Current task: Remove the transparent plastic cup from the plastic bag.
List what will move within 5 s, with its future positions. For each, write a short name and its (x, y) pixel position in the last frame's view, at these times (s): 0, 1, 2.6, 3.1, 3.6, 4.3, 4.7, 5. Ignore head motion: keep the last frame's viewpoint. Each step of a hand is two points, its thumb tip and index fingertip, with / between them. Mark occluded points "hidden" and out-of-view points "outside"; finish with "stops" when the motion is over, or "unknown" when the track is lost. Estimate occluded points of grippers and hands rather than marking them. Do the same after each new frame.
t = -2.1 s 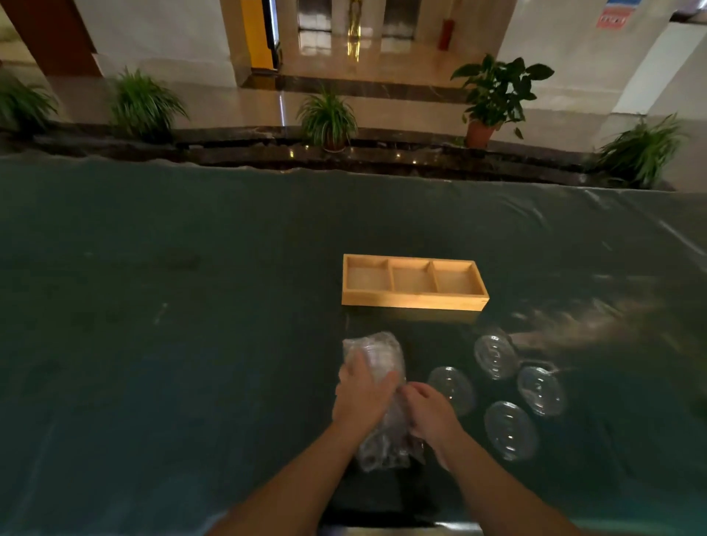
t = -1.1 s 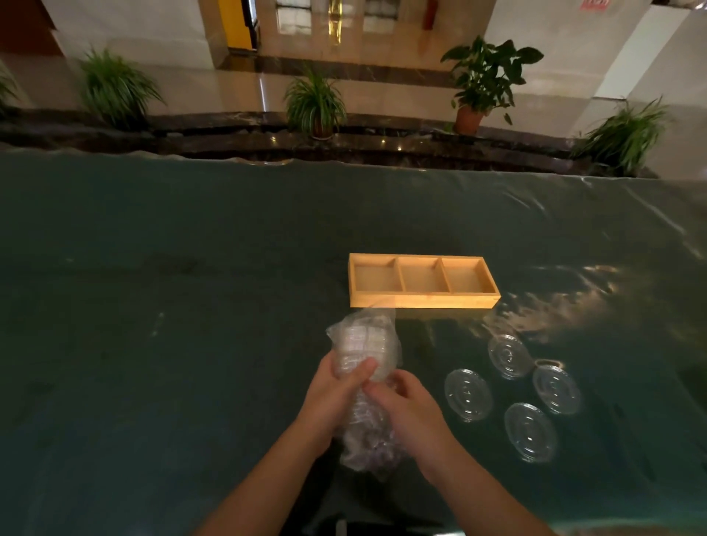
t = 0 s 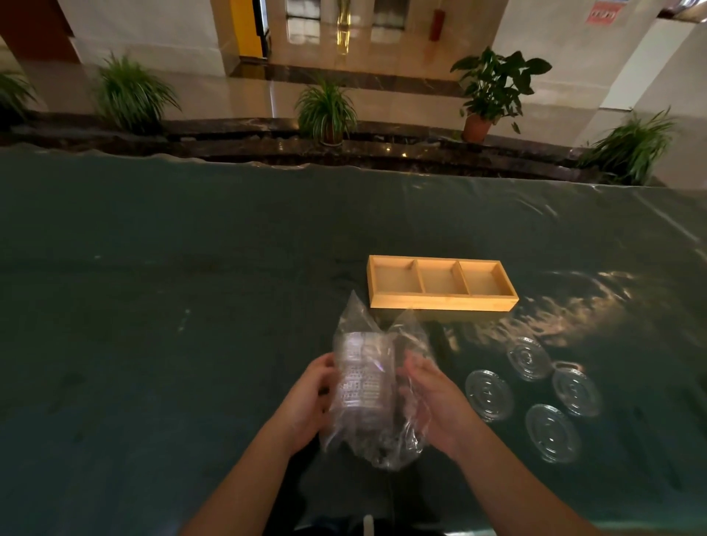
clear plastic bag: (379, 389) (389, 411) (371, 386) (372, 388) (382, 392) (378, 408) (391, 406) (371, 401)
stack of clear plastic lids: (365, 378) (346, 388) (344, 397) (344, 397) (351, 394) (444, 387) (484, 350) (448, 332)
left hand: (340, 365)/(352, 361) (355, 383)/(342, 350) (330, 377)/(333, 355) (327, 374)/(332, 354) (330, 375)/(324, 358) (328, 382)/(316, 359) (379, 388)/(379, 367) (408, 405)/(404, 383)
right hand: (401, 363)/(387, 357) (430, 383)/(425, 394) (336, 425)/(338, 362) (328, 423)/(329, 371) (339, 442)/(341, 378) (436, 419)/(449, 362) (470, 367)/(508, 323) (436, 360)/(475, 311)

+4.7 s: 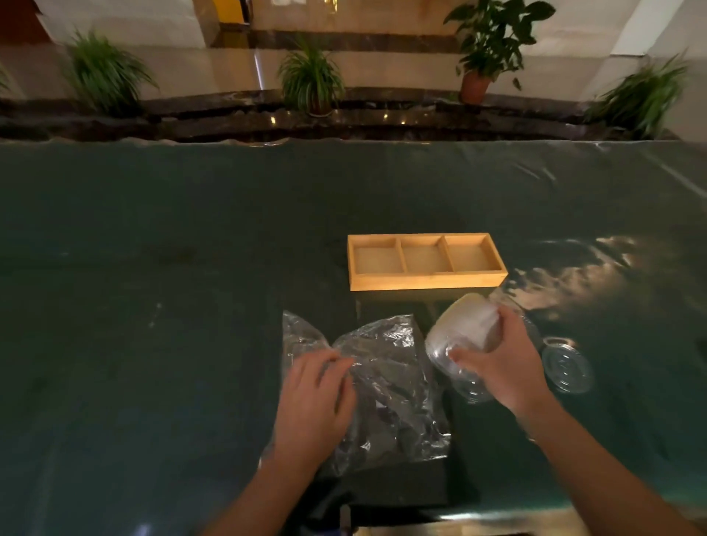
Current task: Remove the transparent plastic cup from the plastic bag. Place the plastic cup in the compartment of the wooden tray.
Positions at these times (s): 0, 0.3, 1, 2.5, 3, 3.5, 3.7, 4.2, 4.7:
clear plastic bag: (365, 396) (350, 388) stops
stack of clear plastic lids: hidden hidden hidden (391, 377) (394, 359) (404, 333) (408, 320) (408, 268) (375, 248)
stack of clear plastic lids: (464, 332) (422, 316) (393, 366) (388, 404) stops
left hand: (346, 380)/(348, 358) (385, 393)/(383, 368) (372, 341)/(369, 327) (373, 373)/(376, 363) (377, 348)/(381, 333) (388, 325)/(394, 311) (394, 308)/(393, 295) (359, 269)/(336, 263) (354, 268)/(357, 259)
right hand: (446, 352)/(488, 303) (405, 349)/(446, 294) (385, 413)/(395, 365) (397, 396)/(394, 379) (402, 372)/(407, 355) (414, 349)/(404, 322) (418, 329)/(411, 305) (415, 272)/(418, 252) (383, 242)/(386, 230)

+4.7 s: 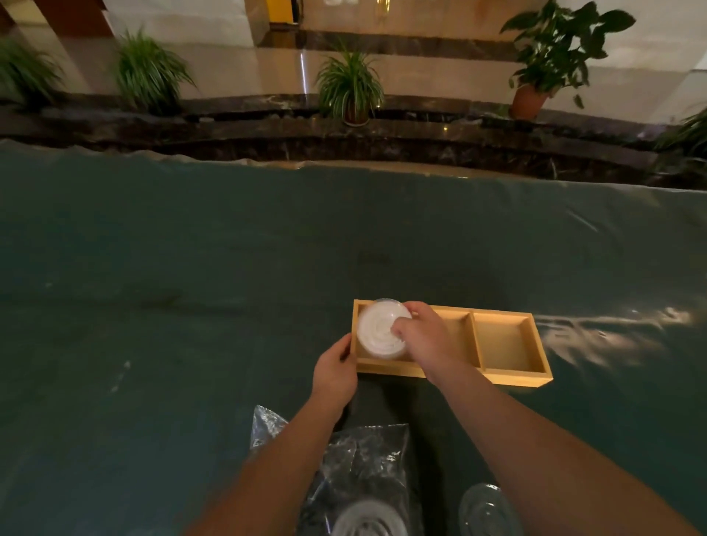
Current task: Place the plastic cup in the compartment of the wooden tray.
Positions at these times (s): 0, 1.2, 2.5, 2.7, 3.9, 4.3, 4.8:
stack of clear plastic lids: hidden hidden outside outside (459, 352) (445, 329) (444, 337)
left hand: (355, 349)/(361, 334) (351, 370)/(354, 357) outside/(363, 516) outside/(367, 521) (370, 351)/(368, 334) (366, 351)/(368, 336) (365, 348)/(362, 329)
right hand: (394, 322)/(400, 303) (424, 443)/(420, 445) outside/(384, 532) outside (465, 350)/(468, 340) (452, 325)/(454, 318) (449, 335)/(460, 297)

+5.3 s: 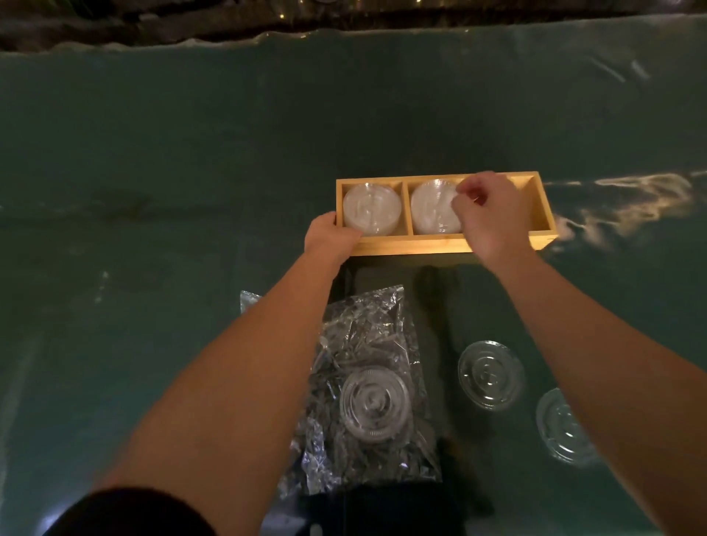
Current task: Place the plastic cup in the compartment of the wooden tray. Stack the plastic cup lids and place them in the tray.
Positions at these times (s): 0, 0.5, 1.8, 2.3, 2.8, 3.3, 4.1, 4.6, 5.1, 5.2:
stack of clear plastic lids: (374, 403) (377, 393) (447, 268) (506, 205) (492, 215) stops
clear plastic lid: (567, 427) (567, 427) (567, 427) (567, 427) (567, 427) (567, 427) (570, 422) (623, 389) (619, 365) (618, 365)
left hand: (358, 228)/(356, 224) (367, 407)/(352, 370) (436, 278)/(432, 258) (379, 237)/(343, 217) (380, 237)/(356, 217) (381, 233)/(332, 223) (501, 378)/(482, 321) (502, 381)/(496, 346) (499, 378)/(497, 351) (499, 371)/(496, 350)
right hand: (458, 193)/(458, 183) (385, 414)/(392, 394) (473, 272)/(466, 247) (536, 203)/(527, 180) (521, 196)/(511, 201) (602, 213)/(584, 206) (561, 449)/(596, 417) (629, 399)/(636, 380) (626, 374)/(637, 363) (625, 374)/(638, 355)

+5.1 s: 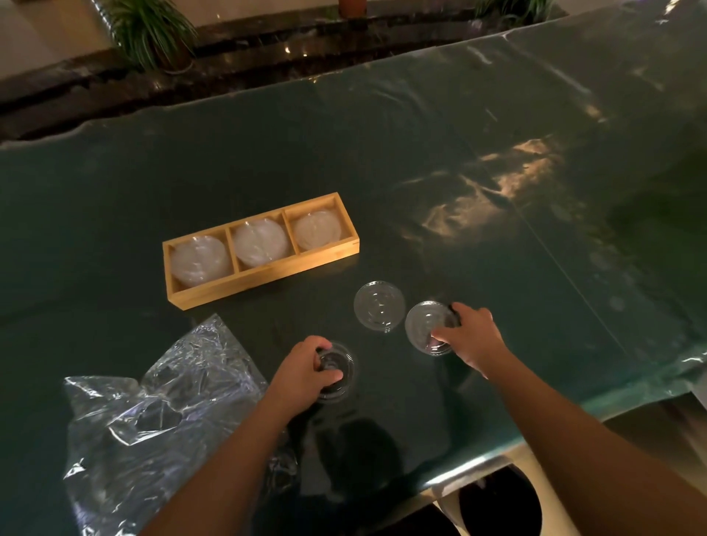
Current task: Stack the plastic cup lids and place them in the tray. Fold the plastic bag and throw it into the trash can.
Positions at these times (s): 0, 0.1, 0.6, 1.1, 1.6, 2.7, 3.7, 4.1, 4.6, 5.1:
clear plastic bag: (175, 425) (175, 425) (175, 425) (175, 425) (175, 425) (175, 425) (175, 425) (175, 425) (175, 457) (203, 383)
clear plastic lid: (330, 370) (332, 367) (321, 360) (320, 360) (324, 359) (315, 216) hidden hidden hidden hidden
clear plastic lid: (379, 305) (379, 305) (379, 305) (379, 308) (350, 340) (318, 216) hidden hidden hidden hidden
clear plastic lid: (431, 328) (432, 328) (397, 314) (378, 306) (349, 339) (317, 215) hidden hidden hidden hidden
clear plastic lid: (431, 327) (432, 327) (397, 313) (379, 305) (350, 338) (317, 214) hidden hidden hidden hidden
left hand: (338, 372)/(331, 349) (336, 366)/(330, 349) (323, 357)/(318, 345) (321, 353)/(315, 344) (311, 342)/(323, 339) (281, 321)/(273, 316) (249, 383)/(251, 371) outside outside (82, 435)/(81, 437)
right hand: (434, 333)/(446, 320) (434, 333)/(446, 314) (397, 317)/(403, 294) (383, 303)/(382, 281) (355, 344)/(357, 320) (328, 213)/(327, 194) (284, 196)/(281, 188) (111, 337)/(124, 344) (152, 362)/(173, 367) (238, 238)/(235, 259)

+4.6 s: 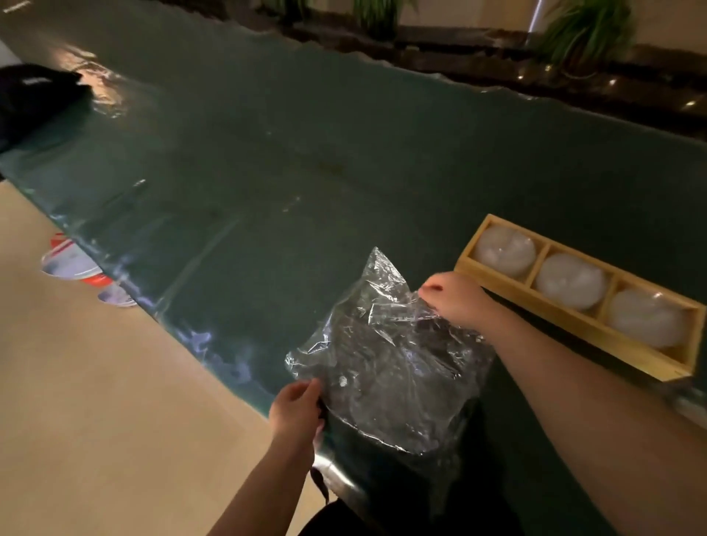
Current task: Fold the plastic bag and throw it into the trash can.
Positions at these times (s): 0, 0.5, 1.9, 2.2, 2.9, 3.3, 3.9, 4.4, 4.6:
clear plastic bag: (389, 365) (473, 353) (623, 372) (611, 368) (619, 362) (621, 358) (644, 388) (661, 394) outside
left hand: (320, 380)/(322, 394) (375, 300)/(376, 301) (550, 220)/(574, 274) (531, 342)/(550, 323) (520, 272)/(546, 260) (513, 267)/(536, 250) (501, 257)/(518, 249) (501, 270)/(499, 267) (491, 286)/(532, 281)
right hand: (422, 290)/(426, 306) (608, 278)/(585, 291) outside outside outside outside outside outside outside

